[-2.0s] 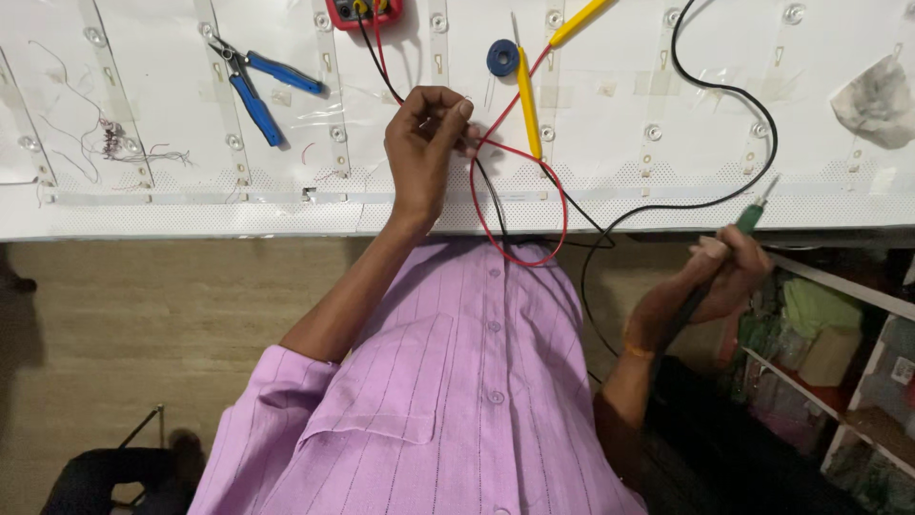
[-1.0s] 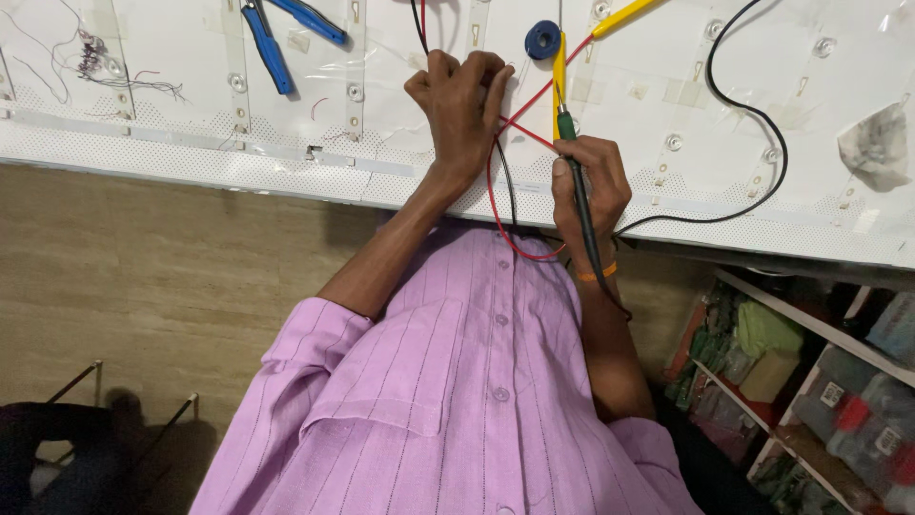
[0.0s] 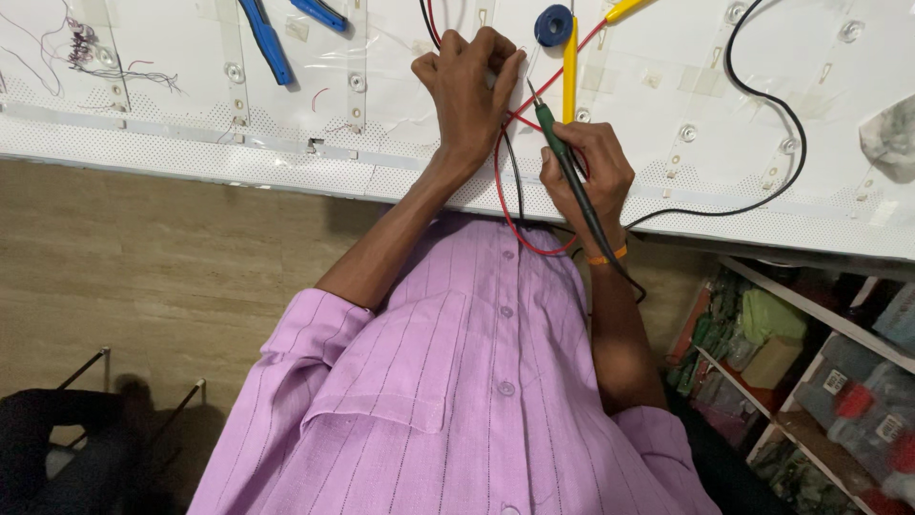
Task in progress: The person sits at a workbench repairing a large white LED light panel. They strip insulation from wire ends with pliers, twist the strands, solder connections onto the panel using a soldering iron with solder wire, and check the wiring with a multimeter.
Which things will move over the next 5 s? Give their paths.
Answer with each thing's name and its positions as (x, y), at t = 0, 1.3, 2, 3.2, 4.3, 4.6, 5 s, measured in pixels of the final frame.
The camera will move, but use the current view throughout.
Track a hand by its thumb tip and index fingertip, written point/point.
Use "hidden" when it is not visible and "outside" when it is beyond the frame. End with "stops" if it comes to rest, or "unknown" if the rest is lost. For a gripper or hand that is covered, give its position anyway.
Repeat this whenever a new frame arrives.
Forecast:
green and black soldering iron: (560, 150) (558, 149) (564, 152) (698, 263) (562, 145) stops
right hand: (550, 150)/(561, 127) (547, 149)/(557, 123) (551, 149)/(562, 129) (700, 260)/(719, 249) (551, 146)/(563, 125) stops

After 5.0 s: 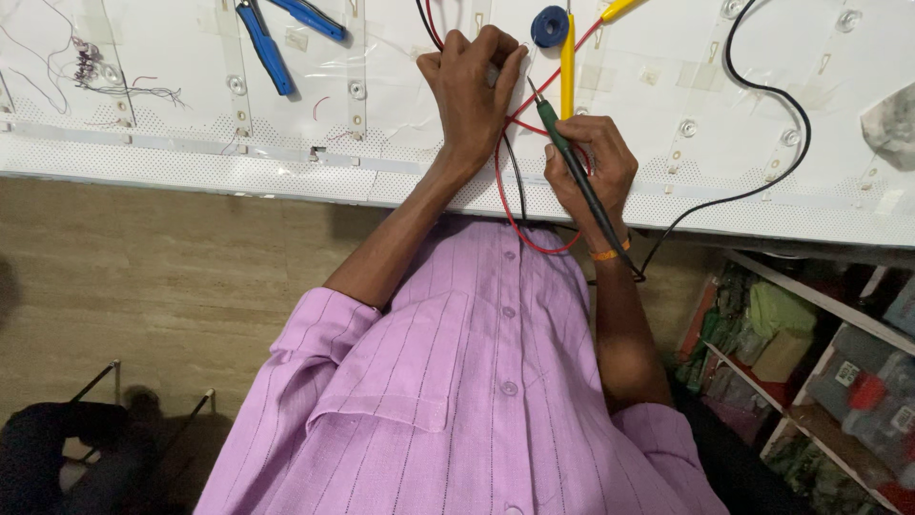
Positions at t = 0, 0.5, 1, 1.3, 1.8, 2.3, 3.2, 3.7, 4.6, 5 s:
green and black soldering iron: (562, 146) (559, 146) (559, 145) (560, 145) (559, 144) (559, 141) (760, 276) (676, 237) (547, 176) (548, 165)
left hand: (535, 39)/(521, 38) (535, 36)/(521, 36) (533, 38)/(519, 38) (534, 35)/(520, 35) (535, 29)/(521, 28) (536, 28)/(521, 28) (511, 47)/(501, 45) (451, 92)/(447, 87) (452, 152)/(447, 142) (461, 149)/(453, 144)
right hand: (553, 146)/(563, 126) (549, 146)/(558, 125) (549, 146)/(557, 125) (550, 146)/(558, 126) (550, 144)/(559, 123) (550, 141)/(560, 120) (753, 280)/(779, 268) (756, 357)/(761, 330) (543, 179)/(536, 159) (540, 174)/(532, 154)

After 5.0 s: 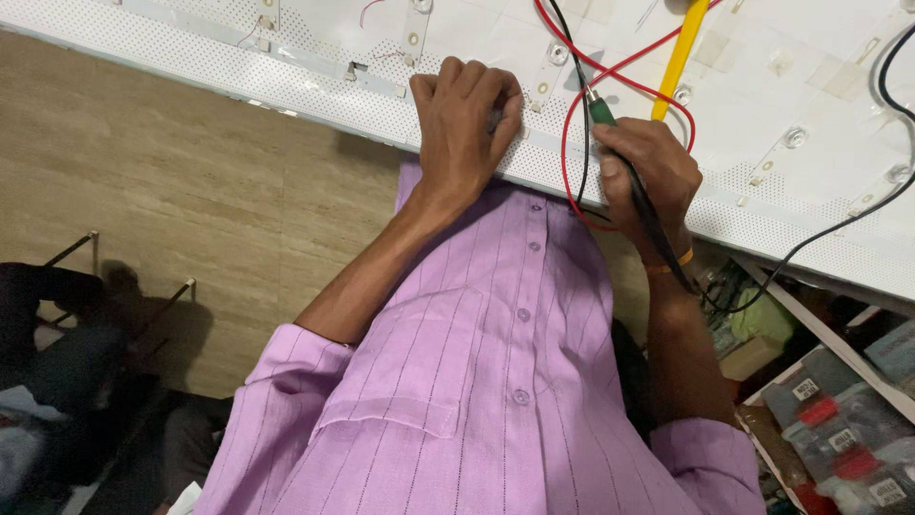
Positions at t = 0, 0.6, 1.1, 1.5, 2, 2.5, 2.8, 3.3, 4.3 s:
green and black soldering iron: (619, 147) (637, 133) (581, 169) (625, 166) (635, 131) (633, 128) (633, 127) (639, 127) (640, 122)
yellow multimeter probe with black lead: (679, 54) (679, 54) (679, 54) (694, 43) (699, 21) stops
red multimeter lead with yellow probe: (600, 223) (600, 223) (640, 214) (699, 204) (642, 195) stops
left hand: (522, 103)/(515, 95) (526, 102)/(520, 94) (529, 102)/(522, 94) (532, 102)/(525, 93) (530, 101)/(525, 94) (531, 99)/(525, 93) (533, 100)/(527, 92) stops
right hand: (607, 155)/(606, 129) (621, 141)/(615, 124) (562, 167)/(571, 148) (611, 163)/(619, 139) (612, 139)/(612, 115) (609, 141)/(606, 114) (611, 140)/(609, 113) (611, 136)/(616, 111) (616, 129)/(618, 105)

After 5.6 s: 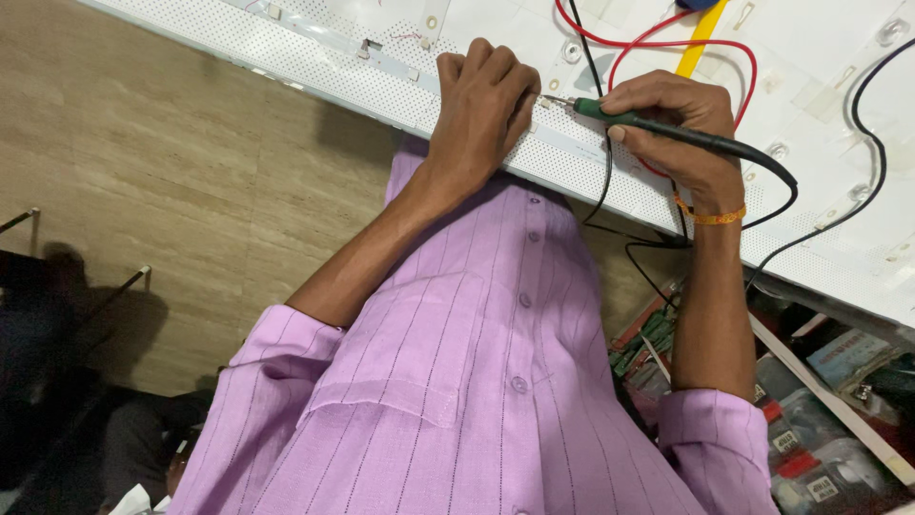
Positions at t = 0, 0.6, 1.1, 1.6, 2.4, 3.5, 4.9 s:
green and black soldering iron: (633, 120) (632, 122) (629, 123) (627, 123) (632, 104) (632, 95) (651, 89)
right hand: (609, 136)/(611, 105) (607, 135)/(607, 105) (607, 136)/(605, 107) (607, 138)/(603, 109) (616, 127)/(612, 102) (611, 117)/(607, 92) (627, 101)/(631, 83)

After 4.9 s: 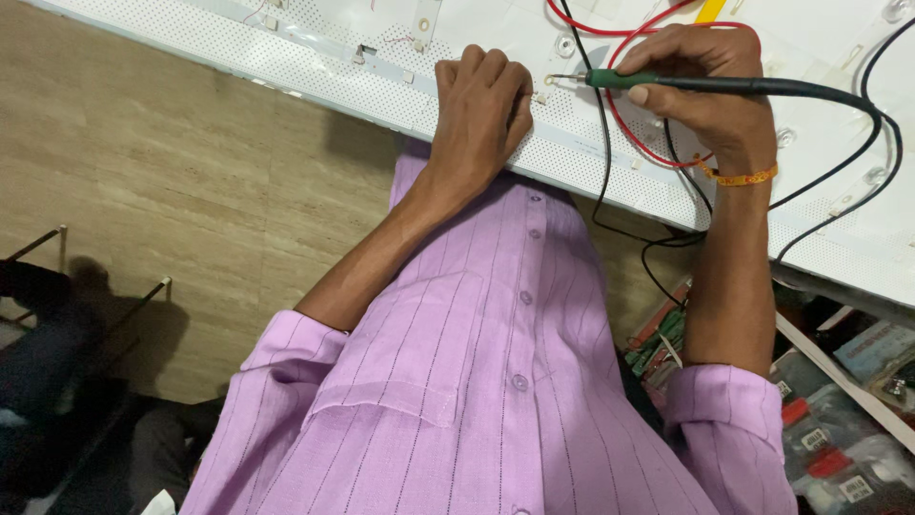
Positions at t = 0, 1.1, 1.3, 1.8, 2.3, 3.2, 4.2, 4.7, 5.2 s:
green and black soldering iron: (655, 82) (632, 92) (633, 91) (752, 133) (688, 164) (693, 169) (561, 217) (583, 235) (580, 232)
short thin red wire: hidden hidden hidden (558, 103) (614, 147) (592, 142) (540, 99) (516, 79) (516, 79)
left hand: (529, 101)/(525, 92) (526, 96)/(523, 81) (528, 95)/(524, 81) (545, 104)/(536, 96) (609, 155)/(595, 141) (572, 138)/(568, 124) (511, 74)/(528, 53) unknown
right hand: (631, 95)/(634, 76) (611, 112)/(604, 86) (613, 115)/(605, 86) (721, 129)/(725, 117) (606, 161)/(666, 162) (645, 171)/(667, 173) (549, 211)/(578, 208) (572, 229)/(602, 229) (572, 225)/(601, 223)

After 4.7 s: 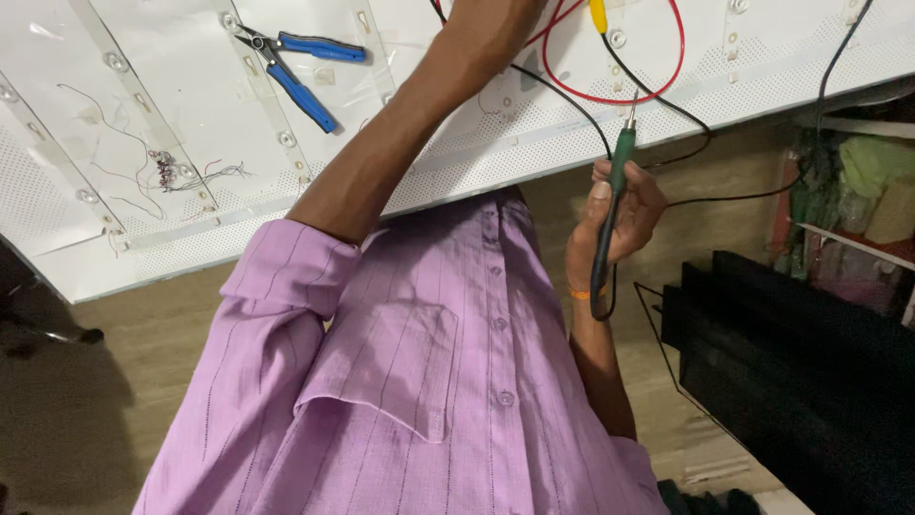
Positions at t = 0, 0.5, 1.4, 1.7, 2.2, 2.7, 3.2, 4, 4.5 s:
green and black soldering iron: (616, 183) (612, 182) (534, 189) (557, 178) (550, 160) (530, 190) (520, 195) stops
blue solder wire spool: hidden hidden (473, 180) (469, 192) (457, 166) (463, 124) (466, 134) (469, 130) (426, 94)
right hand: (604, 184)/(629, 168) (601, 181)/(625, 164) (498, 195)/(517, 182) (516, 186)/(541, 175) (512, 165)/(531, 153) (518, 185)/(539, 175) (508, 186)/(523, 180) (506, 182)/(515, 173) (508, 183)/(516, 174)

